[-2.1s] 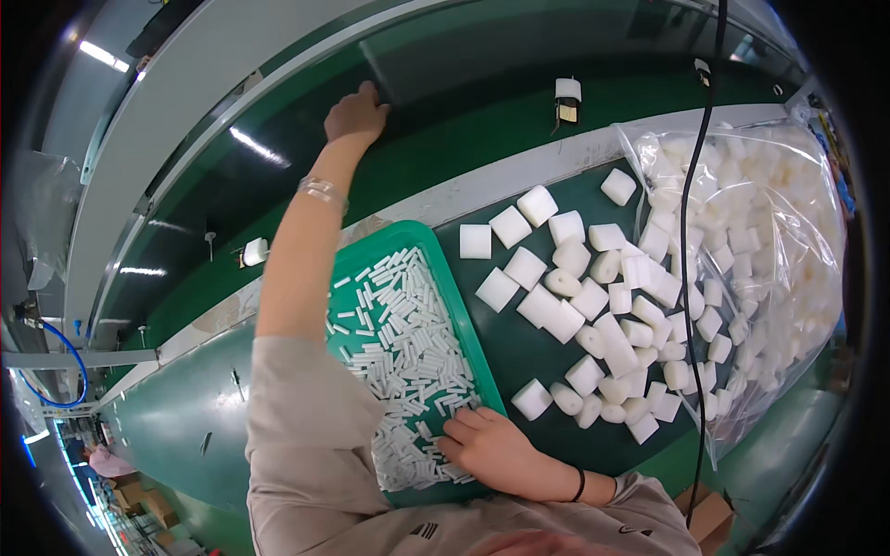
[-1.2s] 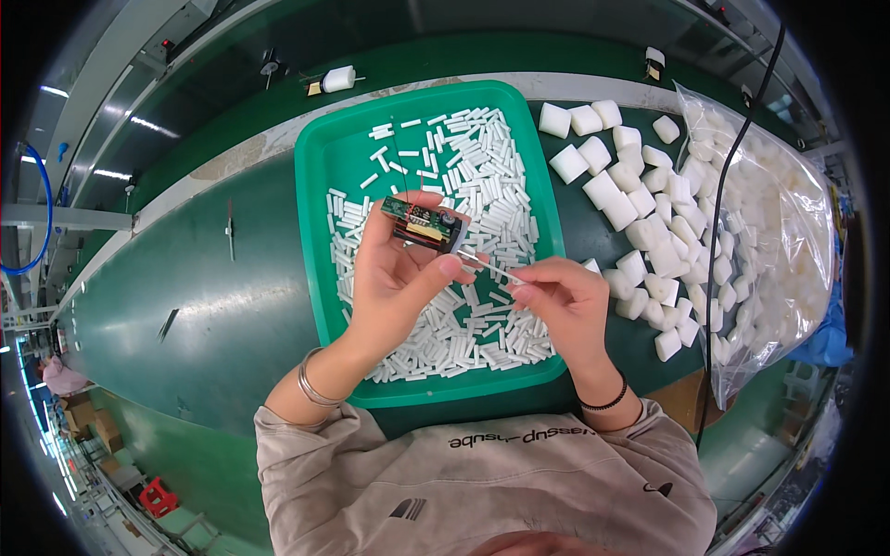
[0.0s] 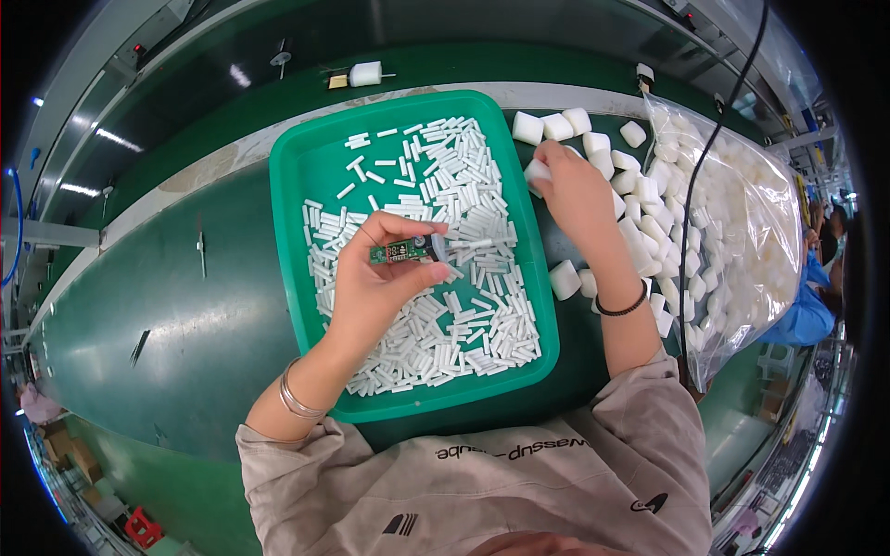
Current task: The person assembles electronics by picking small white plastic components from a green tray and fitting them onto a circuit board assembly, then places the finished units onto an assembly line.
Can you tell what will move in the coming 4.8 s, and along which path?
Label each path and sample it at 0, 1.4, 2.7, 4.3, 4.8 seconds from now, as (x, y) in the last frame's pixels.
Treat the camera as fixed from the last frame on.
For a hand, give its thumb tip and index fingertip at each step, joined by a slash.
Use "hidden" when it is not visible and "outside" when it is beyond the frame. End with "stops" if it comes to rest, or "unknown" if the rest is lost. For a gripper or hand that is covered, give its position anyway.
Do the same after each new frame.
circuit board assembly with rod: (409, 250) (443, 296) hidden (443, 62) (443, 62)
circuit board assembly with rod: (281, 57) (281, 57) (333, 62) (440, 269) (452, 280)
white foam cylinder: (538, 175) (493, 300) hidden (426, 68) (426, 68)
left hand: (446, 271)/(428, 233) (470, 326)/(460, 277) (341, 42)/(336, 37) (456, 308)/(427, 215) (476, 318)/(454, 241)
right hand: (543, 177)/(548, 163) (474, 334)/(506, 286) (472, 335)/(473, 326) (494, 301)/(494, 287) (493, 317)/(499, 293)

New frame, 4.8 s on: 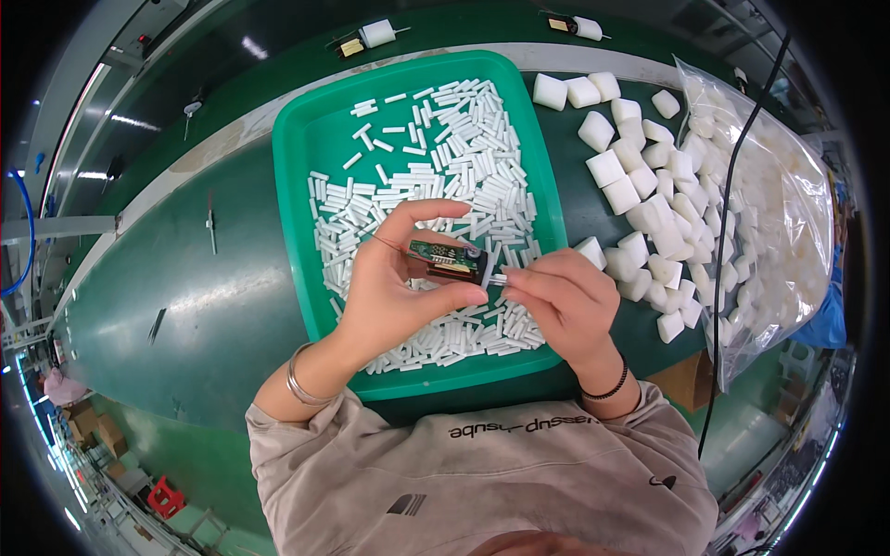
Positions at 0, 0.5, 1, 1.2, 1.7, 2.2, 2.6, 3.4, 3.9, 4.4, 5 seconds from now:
circuit board assembly with rod: (448, 261) (413, 238) (395, 249) (402, 258) (438, 290) (222, 94) (228, 85) (249, 59) stops
circuit board assembly with rod: (193, 106) (193, 106) (193, 106) (193, 106) (193, 106) (193, 106) (193, 106) (417, 120) (427, 191) (484, 259) (468, 245)
white foam cylinder: (622, 195) (621, 192) (573, 207) (522, 267) (512, 296) (258, 81) (223, 88) (267, 42) stops
small white tube: (499, 279) (497, 241) (493, 223) (494, 257) hidden hidden hidden hidden hidden hidden hidden
small white tube: hidden hidden hidden hidden hidden hidden hidden (497, 274) (513, 270) (526, 264) (514, 266)
left hand: (487, 299)/(464, 212) (463, 262)/(437, 184) (449, 267)/(428, 213) (444, 288)/(418, 230) (482, 320)/(483, 276) (241, 97)/(222, 86) (231, 78)/(183, 89) (438, 173)/(420, 131) (456, 238)/(437, 188) (500, 287)/(490, 234) (506, 282)/(488, 229)
right hand: (507, 297)/(513, 272) (620, 199)/(638, 179) (572, 221)/(588, 193) (520, 293)/(542, 264) (491, 330)/(545, 296) (489, 302)/(503, 235) (485, 307)/(492, 293) (505, 277)/(510, 265) (516, 278)/(516, 259) (524, 269)/(529, 253) (525, 280)/(537, 254)

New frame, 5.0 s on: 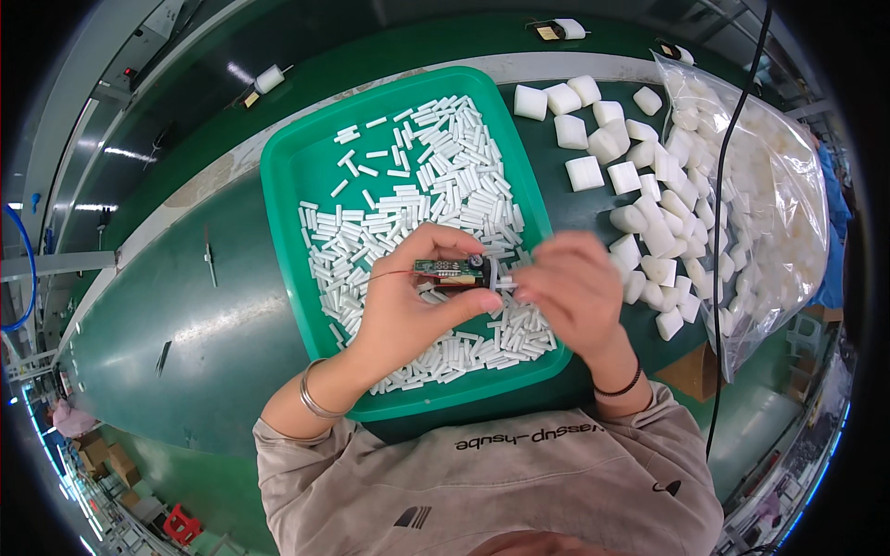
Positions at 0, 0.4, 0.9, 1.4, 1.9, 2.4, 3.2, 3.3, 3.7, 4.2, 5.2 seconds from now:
circuit board assembly with rod: (453, 272) (426, 266) (415, 248) (456, 283) (468, 300) (255, 133) (178, 145) stops
circuit board assembly with rod: hidden hidden hidden (194, 105) (194, 105) (194, 105) (221, 78) (223, 76) (399, 118) (456, 215) (477, 270)
white foam cylinder: (629, 218) (595, 231) (529, 255) (529, 290) (527, 309) (303, 111) (188, 121) stops
small white tube: (506, 282) (519, 260) (502, 241) hidden hidden hidden hidden hidden hidden hidden hidden
small white tube: hidden hidden hidden hidden hidden hidden hidden hidden (491, 295) (514, 285) (514, 285)
left hand: (499, 300)/(477, 249) (486, 282)/(471, 240) (461, 273)/(439, 224) (491, 326)/(468, 271) (497, 332)/(494, 292) (294, 133)/(278, 117) (239, 97)/(232, 86) (234, 90)/(228, 76) (402, 182)/(350, 129) (466, 274)/(446, 181) (490, 303)/(484, 255)
right hand: (519, 295)/(528, 269) (590, 178)/(602, 166) (531, 280)/(537, 233) (529, 305)/(554, 254) (507, 333)/(537, 317) (498, 320)/(512, 254) (491, 334)/(489, 319) (490, 331)/(488, 318) (502, 306)/(501, 291) (519, 294)/(519, 275) (525, 294)/(532, 271)

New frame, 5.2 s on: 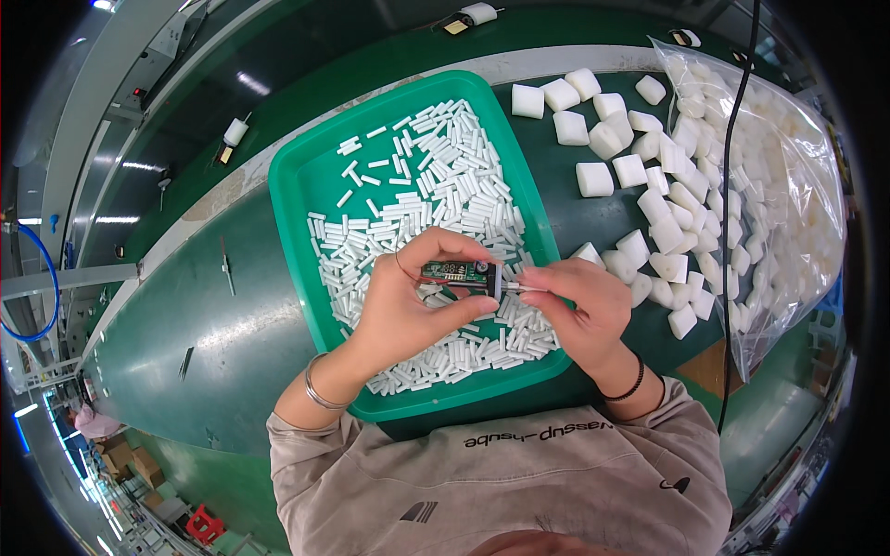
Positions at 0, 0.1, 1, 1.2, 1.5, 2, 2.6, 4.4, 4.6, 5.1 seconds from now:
circuit board assembly with rod: (462, 275) (461, 273) (474, 276) (450, 262) (433, 254) (431, 261) (464, 298) (187, 181) stops
circuit board assembly with rod: (164, 182) (164, 182) (164, 182) (164, 182) (164, 182) (164, 182) (164, 182) (247, 85) (284, 51) (456, 182)
white foam cylinder: (594, 179) (594, 179) (594, 179) (594, 178) (589, 185) (538, 267) (534, 307) (192, 158) stops
small white tube: (515, 286) (514, 285) (537, 282) (527, 264) (518, 248) (509, 265) hidden hidden hidden hidden
left hand: (491, 305)/(482, 258) (493, 301)/(481, 246) (498, 296)/(496, 257) (488, 280)/(481, 237) (470, 270)/(458, 222) (473, 291)/(455, 235) (499, 323)/(501, 281) (269, 101)/(255, 93) (318, 90)/(298, 65) (436, 222)/(434, 168)
right hand: (526, 295)/(530, 273) (528, 294)/(530, 271) (570, 250)/(571, 206) (616, 191)/(606, 148) (585, 199)/(592, 173) (534, 285)/(545, 245) (509, 332)/(534, 305) (496, 338)/(491, 327) (498, 334)/(492, 327) (521, 300)/(520, 279)

